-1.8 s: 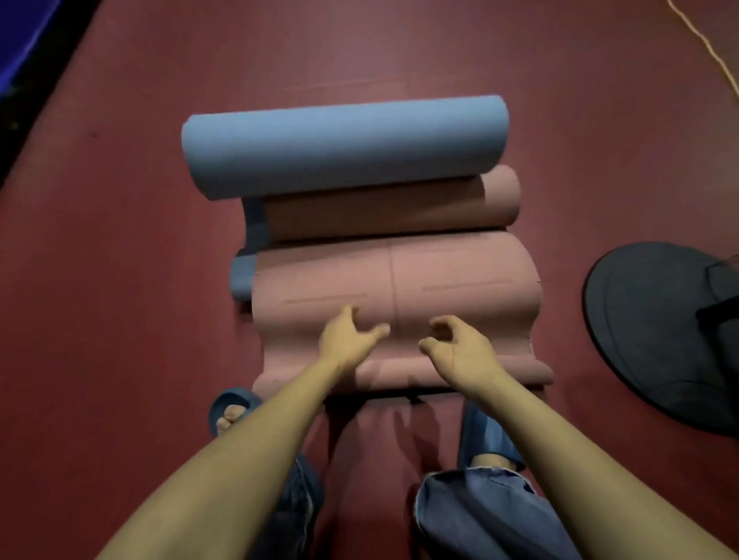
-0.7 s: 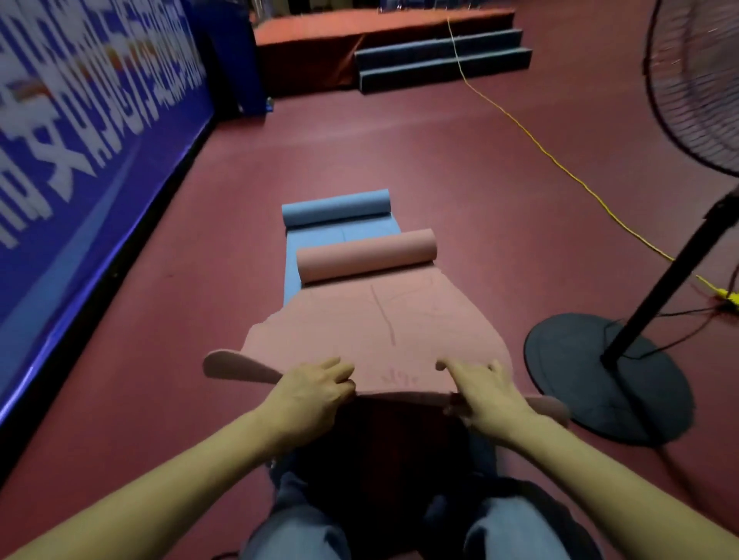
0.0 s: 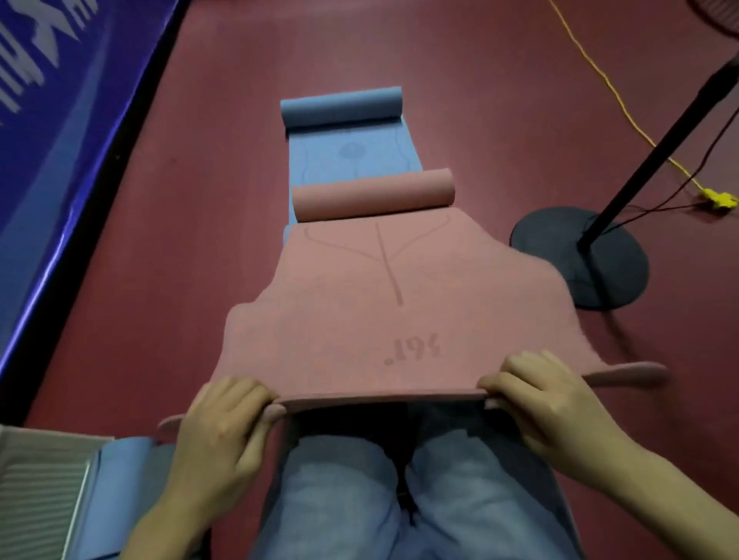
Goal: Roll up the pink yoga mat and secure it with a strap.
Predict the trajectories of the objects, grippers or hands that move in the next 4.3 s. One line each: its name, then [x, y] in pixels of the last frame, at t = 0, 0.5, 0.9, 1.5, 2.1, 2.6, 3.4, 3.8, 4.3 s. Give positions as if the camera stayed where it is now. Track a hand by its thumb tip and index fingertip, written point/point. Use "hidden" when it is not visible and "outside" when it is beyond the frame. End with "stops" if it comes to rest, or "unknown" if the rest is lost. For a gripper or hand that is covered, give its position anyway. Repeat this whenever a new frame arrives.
left hand: [278, 398]/[273, 411] [313, 407]/[301, 407] [294, 429]/[292, 434] [324, 436]/[314, 427] [306, 398]/[307, 419] [320, 397]/[307, 410] [338, 412]/[315, 400] [319, 384]/[311, 396] [333, 402]/[317, 393]
right hand: [486, 390]/[483, 387] [478, 408]/[484, 409] [471, 431]/[489, 420] [475, 413]/[477, 406] [479, 379]/[477, 398] [473, 402]/[481, 403] [460, 405]/[482, 402] [465, 387]/[478, 391] [467, 393]/[473, 379]

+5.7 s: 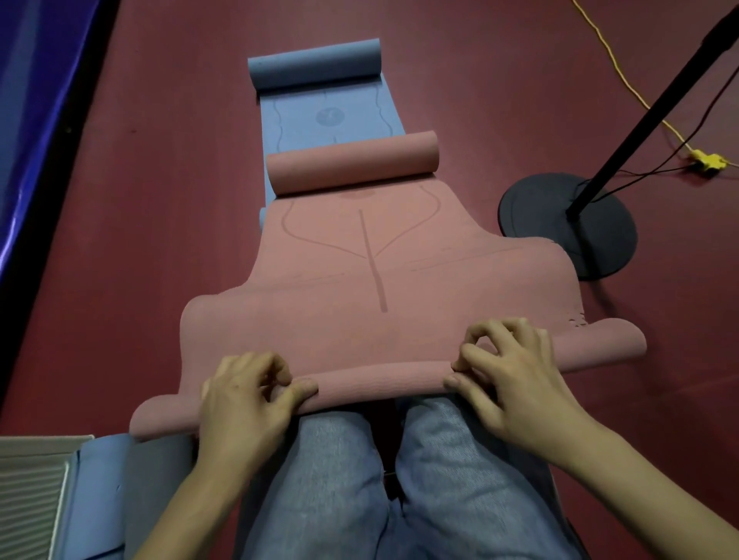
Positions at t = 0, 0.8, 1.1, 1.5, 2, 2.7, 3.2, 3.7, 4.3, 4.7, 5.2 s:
left hand: [311, 380]/[281, 391] [305, 352]/[301, 364] [309, 327]/[306, 352] [316, 360]/[297, 372] [339, 403]/[300, 376] [316, 361]/[295, 375] [321, 378]/[298, 376] [324, 373]/[304, 377] [334, 385]/[301, 352] [308, 356]/[302, 347] [325, 377]/[317, 371]
right hand: [447, 381]/[467, 374] [443, 334]/[447, 327] [436, 360]/[459, 341] [446, 386]/[459, 360] [449, 360]/[454, 338] [452, 362]/[458, 339] [456, 385]/[470, 367] [454, 381]/[462, 346] [449, 354]/[466, 337] [458, 319]/[467, 316] [454, 376]/[462, 352]

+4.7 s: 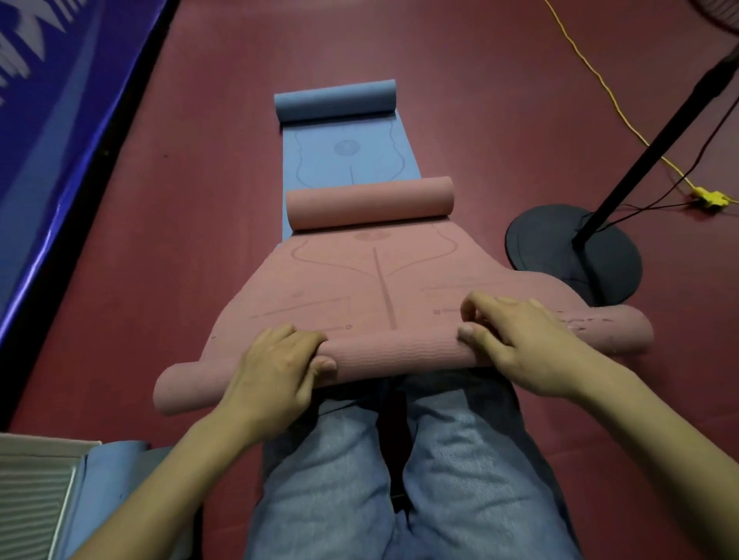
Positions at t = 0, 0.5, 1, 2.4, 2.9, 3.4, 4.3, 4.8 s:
pink yoga mat: [387, 303] [390, 315] [389, 310] [389, 332] [387, 324] [386, 318] [392, 331] [388, 325]
left hand: [323, 358]/[317, 351] [338, 378]/[329, 374] [360, 391]/[324, 365] [349, 382]/[325, 394] [340, 365]/[319, 371] [363, 393]/[328, 358] [357, 397]/[337, 374] [356, 365]/[343, 362]
right hand: [464, 324]/[473, 325] [460, 380]/[468, 361] [459, 347]/[464, 338] [461, 384]/[466, 372] [452, 354]/[460, 354] [449, 340]/[461, 337] [452, 397]/[461, 363] [444, 372]/[457, 345]

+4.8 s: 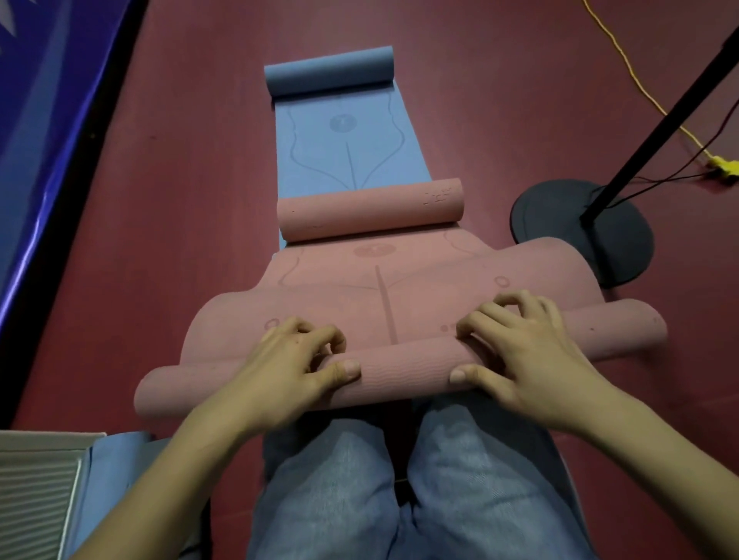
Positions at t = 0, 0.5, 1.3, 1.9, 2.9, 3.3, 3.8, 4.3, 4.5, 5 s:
pink yoga mat: [388, 319] [387, 310] [389, 319] [387, 322] [386, 311] [388, 314] [387, 329] [382, 320] [381, 314] [382, 303]
left hand: [353, 364]/[340, 358] [379, 401]/[338, 346] [356, 363]/[350, 333] [366, 369]/[349, 355] [360, 430]/[338, 366] [339, 418]/[341, 358] [360, 421]/[356, 366] [359, 413]/[343, 359] [354, 414]/[339, 345] [366, 388]/[346, 324]
right hand: [449, 370]/[463, 339] [446, 329]/[451, 317] [450, 346]/[458, 321] [449, 378]/[457, 336] [447, 352]/[462, 331] [448, 388]/[454, 322] [447, 438]/[465, 360] [458, 401]/[451, 336] [452, 398]/[440, 327] [418, 377]/[427, 312]

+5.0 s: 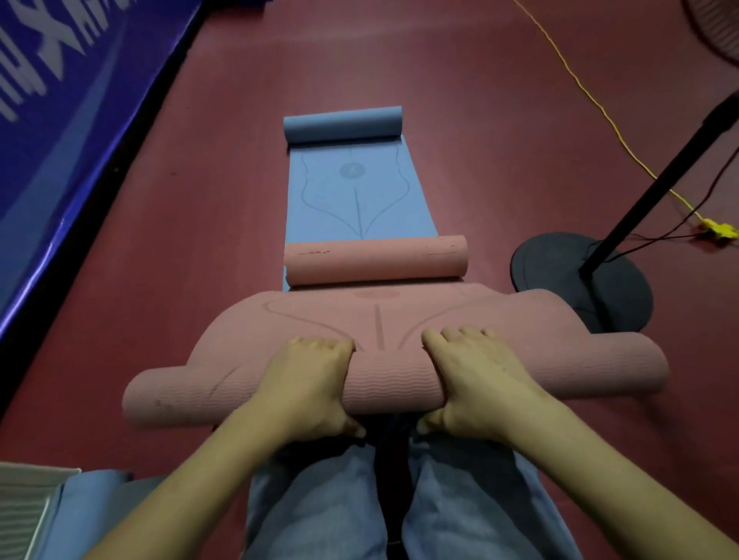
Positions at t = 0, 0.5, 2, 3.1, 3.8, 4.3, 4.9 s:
pink yoga mat: [383, 344] [384, 356] [385, 376] [391, 356] [390, 342] [399, 354] [400, 340]
left hand: [364, 433]/[347, 364] [347, 450]/[347, 390] [351, 442]/[347, 392] [357, 473]/[343, 380] [349, 411]/[356, 351] [373, 415]/[362, 369] [349, 392]/[362, 357]
right hand: [417, 423]/[429, 356] [440, 439]/[442, 378] [433, 461]/[438, 380] [438, 430]/[424, 350] [422, 403]/[433, 339] [449, 423]/[446, 349] [447, 407]/[448, 324]

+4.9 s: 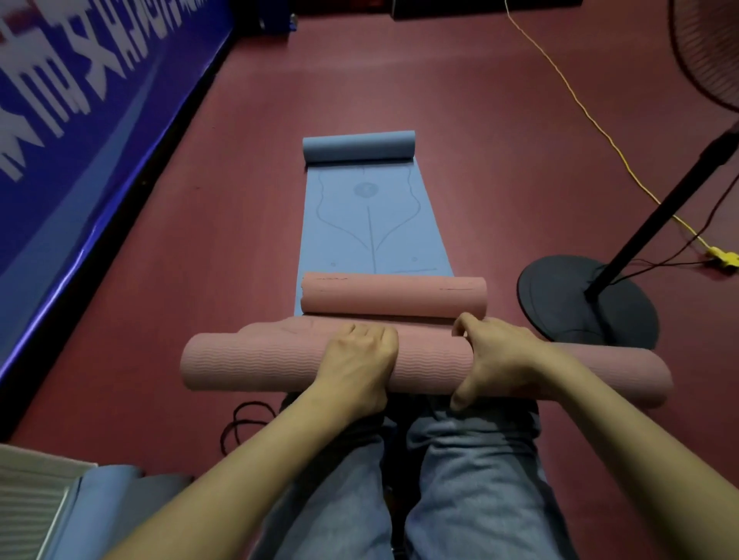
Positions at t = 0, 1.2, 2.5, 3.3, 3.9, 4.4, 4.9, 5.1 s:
pink yoga mat: [410, 346] [406, 401] [406, 372] [413, 367] [409, 363] [411, 354] [411, 402] [410, 398]
left hand: [362, 392]/[375, 361] [384, 469]/[381, 404] [403, 456]/[391, 364] [387, 413]/[387, 363] [374, 448]/[369, 354] [379, 407]/[371, 353] [380, 494]/[367, 405] [321, 493]/[315, 372]
right hand: [451, 408]/[455, 334] [466, 489]/[464, 417] [462, 443]/[446, 364] [450, 420]/[454, 364] [451, 423]/[450, 363] [481, 430]/[453, 340] [578, 483]/[525, 397] [574, 474]/[520, 398]

